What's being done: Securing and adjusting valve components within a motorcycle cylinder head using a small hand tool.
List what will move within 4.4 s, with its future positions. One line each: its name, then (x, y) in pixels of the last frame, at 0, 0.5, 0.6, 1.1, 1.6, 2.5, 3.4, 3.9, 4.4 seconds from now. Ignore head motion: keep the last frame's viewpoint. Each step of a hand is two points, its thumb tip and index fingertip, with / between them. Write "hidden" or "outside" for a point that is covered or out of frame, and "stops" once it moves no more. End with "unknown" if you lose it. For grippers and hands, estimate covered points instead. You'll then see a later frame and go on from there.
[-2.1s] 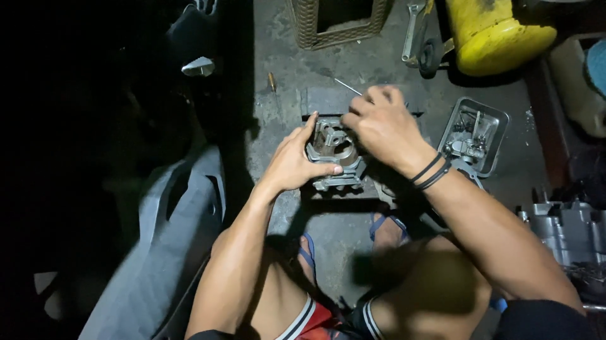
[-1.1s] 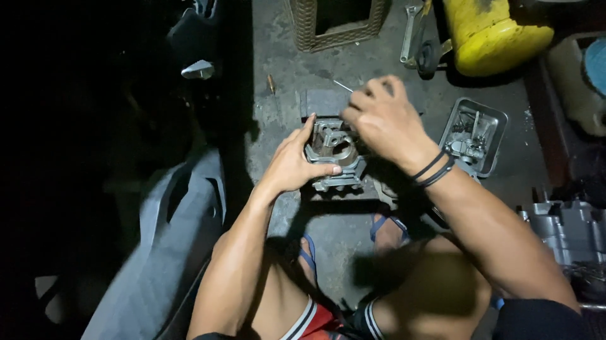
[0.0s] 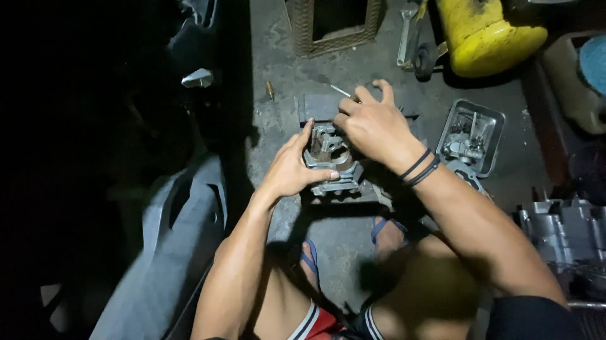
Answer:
left hand: (336, 177)/(312, 120) (327, 185)/(310, 122) (327, 183)/(310, 121) (328, 181)/(311, 120) (331, 180)/(312, 120) (335, 175)/(313, 117) stops
right hand: (346, 122)/(347, 124) (348, 120)/(350, 122) (346, 122)/(346, 127) (351, 118)/(351, 121) (347, 117)/(348, 121) (348, 119)/(348, 124) (352, 114)/(346, 112) (330, 128)/(333, 120) (335, 126)/(339, 123)

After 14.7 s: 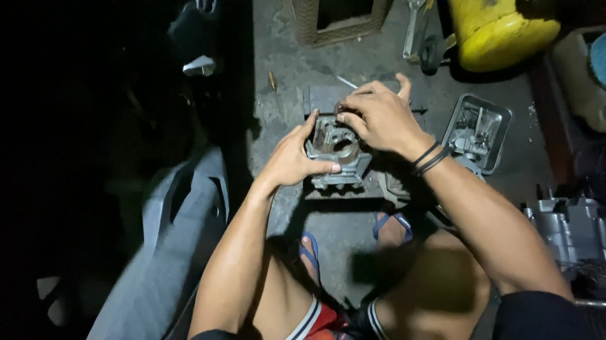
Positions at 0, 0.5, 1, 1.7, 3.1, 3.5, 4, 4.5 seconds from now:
small metal feeler gauge tool: hidden hidden hidden hidden (399, 84) (400, 83) (398, 88) (386, 109)
left hand: (337, 172)/(316, 111) (337, 171)/(317, 111) (337, 174)/(317, 113) (336, 173)/(318, 113) (333, 163)/(309, 111) (348, 162)/(317, 109) (344, 158)/(314, 108) (330, 172)/(310, 113)
right hand: (344, 114)/(349, 112) (348, 116)/(346, 110) (347, 112)/(346, 107) (347, 112)/(350, 108) (421, 83)/(421, 75) (423, 76)/(420, 72) (419, 87)/(416, 82) (408, 108)/(408, 97)

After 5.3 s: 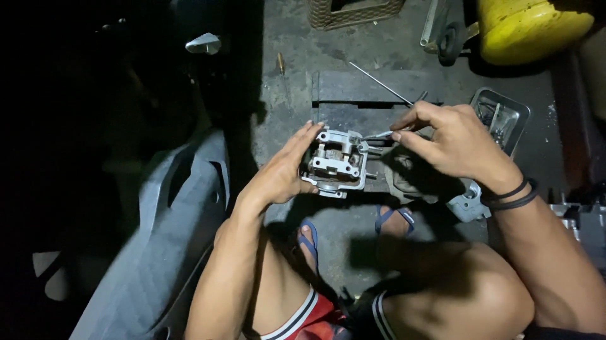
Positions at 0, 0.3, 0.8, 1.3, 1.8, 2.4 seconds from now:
small metal feeler gauge tool: (378, 136) (382, 154) (374, 158) (370, 162) (361, 161) (358, 159)
left hand: (309, 195)/(319, 124) (327, 178)/(318, 123) (321, 182)/(315, 133) stops
right hand: (399, 138)/(400, 127) (409, 155)/(410, 150) (391, 161)/(393, 154) (391, 169)/(397, 172) (380, 169)/(387, 176) (370, 167)/(379, 172)

